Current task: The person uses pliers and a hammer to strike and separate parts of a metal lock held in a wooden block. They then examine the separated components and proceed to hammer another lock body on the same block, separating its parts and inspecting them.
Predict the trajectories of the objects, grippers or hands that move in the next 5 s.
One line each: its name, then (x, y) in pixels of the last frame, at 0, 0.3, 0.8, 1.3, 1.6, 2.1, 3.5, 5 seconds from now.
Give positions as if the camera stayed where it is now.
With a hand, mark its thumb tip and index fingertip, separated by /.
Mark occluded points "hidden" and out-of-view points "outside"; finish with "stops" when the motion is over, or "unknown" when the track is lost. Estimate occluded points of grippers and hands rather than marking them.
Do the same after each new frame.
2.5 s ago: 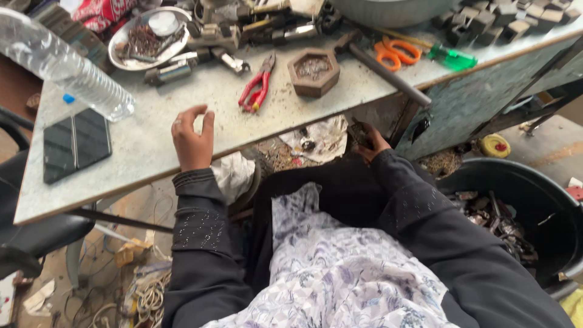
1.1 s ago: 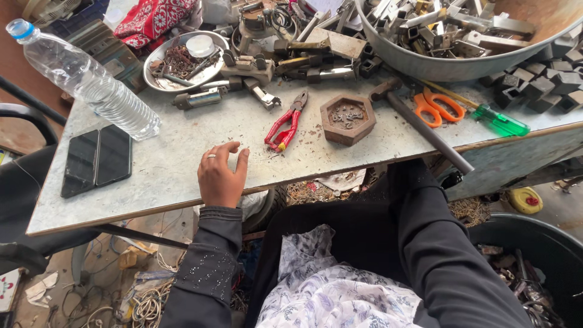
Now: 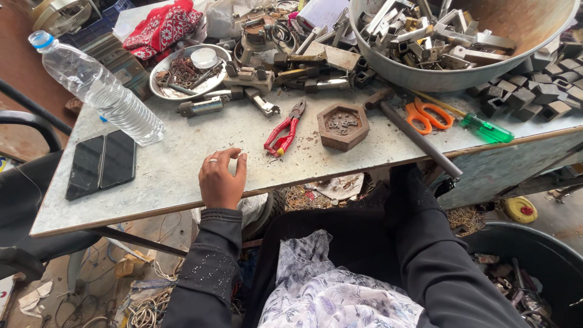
right hand: (387, 123)/(404, 107) (386, 123)/(404, 107) (388, 122)/(406, 106) (389, 123)/(407, 107) (389, 122)/(406, 106) (387, 122)/(403, 106) (385, 122)/(401, 106) (337, 237)/(327, 203)

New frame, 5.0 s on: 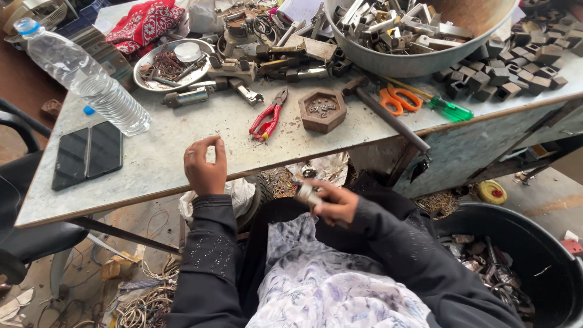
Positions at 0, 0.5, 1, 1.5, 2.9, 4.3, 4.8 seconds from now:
claw hammer with dark handle: (384, 112) (384, 112) (373, 102) (376, 111) (378, 112) (407, 74) (481, 109)
brass and steel lock body: (310, 194) (330, 170) (286, 176) (274, 181) (290, 91) stops
left hand: (218, 142)/(217, 141) (345, 214)/(339, 180) (286, 180)/(295, 160) (275, 174)/(277, 167) (286, 70)/(291, 80) (290, 77)/(288, 87) (290, 77)/(289, 86)
right hand: (320, 210)/(309, 181) (332, 187)/(337, 151) (381, 138)/(386, 117) (393, 139)/(394, 112) (375, 164)/(384, 135) (380, 147)/(388, 120) (372, 157)/(374, 141)

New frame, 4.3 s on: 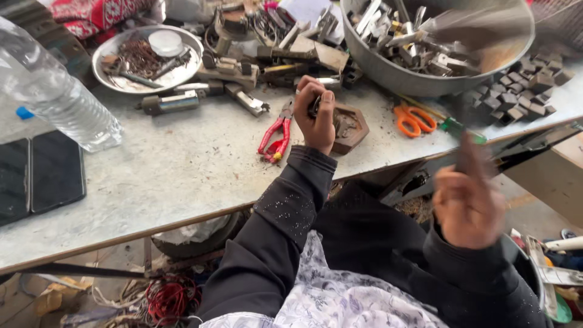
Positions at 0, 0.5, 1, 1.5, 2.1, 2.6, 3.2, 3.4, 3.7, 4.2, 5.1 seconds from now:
claw hammer with dark handle: (465, 105) (536, 149) (394, 163) (391, 165) (549, 119) outside (452, 132) (393, 140) (424, 136) (579, 133) (436, 122)
brass and steel lock body: (319, 109) (324, 110) (328, 93) (338, 125) (334, 128) (326, 119) (328, 126) (327, 126) (324, 120) (333, 124) (332, 123)
red-handled pliers: (277, 134) (277, 134) (277, 134) (277, 134) (277, 134) hidden hidden hidden (257, 126) (264, 126) (264, 126)
left hand: (331, 93)/(325, 104) (331, 93)/(326, 103) (342, 82)/(336, 89) (329, 132)/(325, 102) (325, 137)/(320, 122) (320, 133)/(317, 115) (322, 138)/(321, 119) (320, 138)/(318, 122) (313, 132)/(308, 115) (329, 137)/(322, 116) (330, 132)/(323, 114)
right hand: (442, 187)/(458, 159) (417, 191)/(419, 174) (403, 212)/(413, 179) (397, 211)/(406, 181) (447, 199)/(473, 165) (469, 196)/(507, 160) (421, 192)/(416, 183) (407, 186)/(412, 152) (435, 197)/(423, 175) (483, 202)/(515, 163) (444, 180)/(455, 142)

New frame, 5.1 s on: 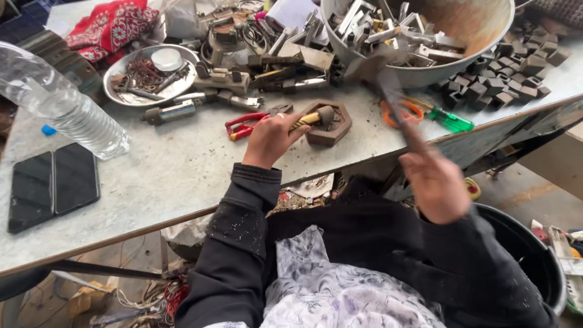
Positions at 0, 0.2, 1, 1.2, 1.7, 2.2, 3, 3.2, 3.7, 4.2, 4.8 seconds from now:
claw hammer with dark handle: (397, 108) (471, 93) (444, 98) (446, 106) (403, 87) (381, 141) (384, 136) (383, 135) (379, 123) (365, 121) (365, 117)
left hand: (310, 127)/(303, 111) (310, 129)/(301, 114) (307, 131)/(303, 115) (306, 130)/(303, 116) (307, 126)/(304, 119) (301, 128)/(297, 118) (304, 131)/(298, 117) (303, 132)/(304, 113) (298, 125)/(288, 98) (301, 131)/(288, 93) (302, 130)/(294, 102)
right hand: (412, 162)/(419, 124) (397, 158)/(402, 138) (436, 183)/(458, 146) (400, 171)/(411, 148) (411, 162)/(421, 123) (392, 179)/(395, 152) (393, 180)/(396, 153) (393, 180)/(396, 152) (389, 163)/(390, 139) (378, 158)/(376, 135) (378, 157)/(378, 135)

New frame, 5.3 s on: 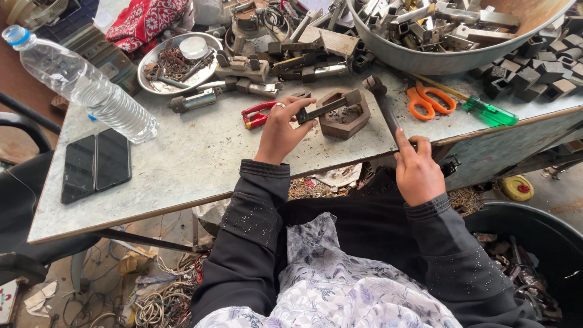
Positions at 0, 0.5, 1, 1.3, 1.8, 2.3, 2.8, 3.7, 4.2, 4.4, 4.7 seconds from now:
claw hammer with dark handle: (385, 111) (387, 111) (388, 110) (389, 116) (489, 71) (570, 86) (384, 138) (374, 119) (389, 109) (371, 125) (373, 133)
left hand: (315, 123)/(314, 99) (304, 110)/(297, 93) (315, 125)/(306, 107) (316, 121)/(309, 106) (314, 120)/(307, 108) (314, 119)/(307, 108) (314, 123)/(309, 103) (316, 127)/(310, 107) (314, 128)/(309, 109) (315, 126)/(307, 105) (319, 122)/(314, 106)
right hand: (397, 155)/(399, 130) (397, 156)/(401, 130) (396, 158)/(403, 130) (397, 162)/(407, 132) (434, 170)/(465, 131) (447, 161)/(474, 128) (389, 188)/(397, 163) (398, 163)/(401, 129) (392, 169)/(398, 135) (385, 178)/(387, 143) (384, 184)/(388, 149)

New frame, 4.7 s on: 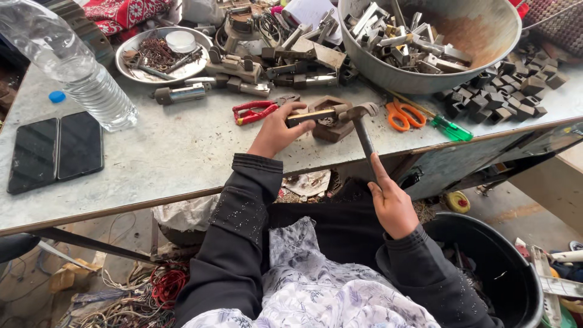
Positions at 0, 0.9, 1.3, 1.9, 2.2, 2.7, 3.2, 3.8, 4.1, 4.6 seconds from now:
claw hammer with dark handle: (363, 137) (413, 107) (378, 116) (361, 137) (368, 147) (368, 149) (362, 152) (374, 116) (363, 130) (365, 140)
brass and steel lock body: (317, 115) (316, 116) (317, 121) (315, 115) (314, 114) (313, 114) (319, 117) (320, 118) (316, 115) (321, 103)
left hand: (312, 125)/(306, 110) (311, 126)/(305, 110) (310, 129)/(304, 113) (311, 128)/(305, 110) (311, 124)/(304, 103) (304, 122)/(301, 104) (308, 129)/(303, 115) (312, 129)/(310, 112) (312, 128)/(300, 93) (323, 86)/(316, 84)
right hand: (371, 184)/(376, 152) (416, 170)/(431, 135) (389, 167)/(396, 132) (366, 183)/(377, 149) (364, 190)/(372, 161) (364, 193)/(375, 162) (364, 191)/(376, 163) (385, 162)/(391, 137) (369, 173)/(375, 141) (371, 182)/(377, 151)

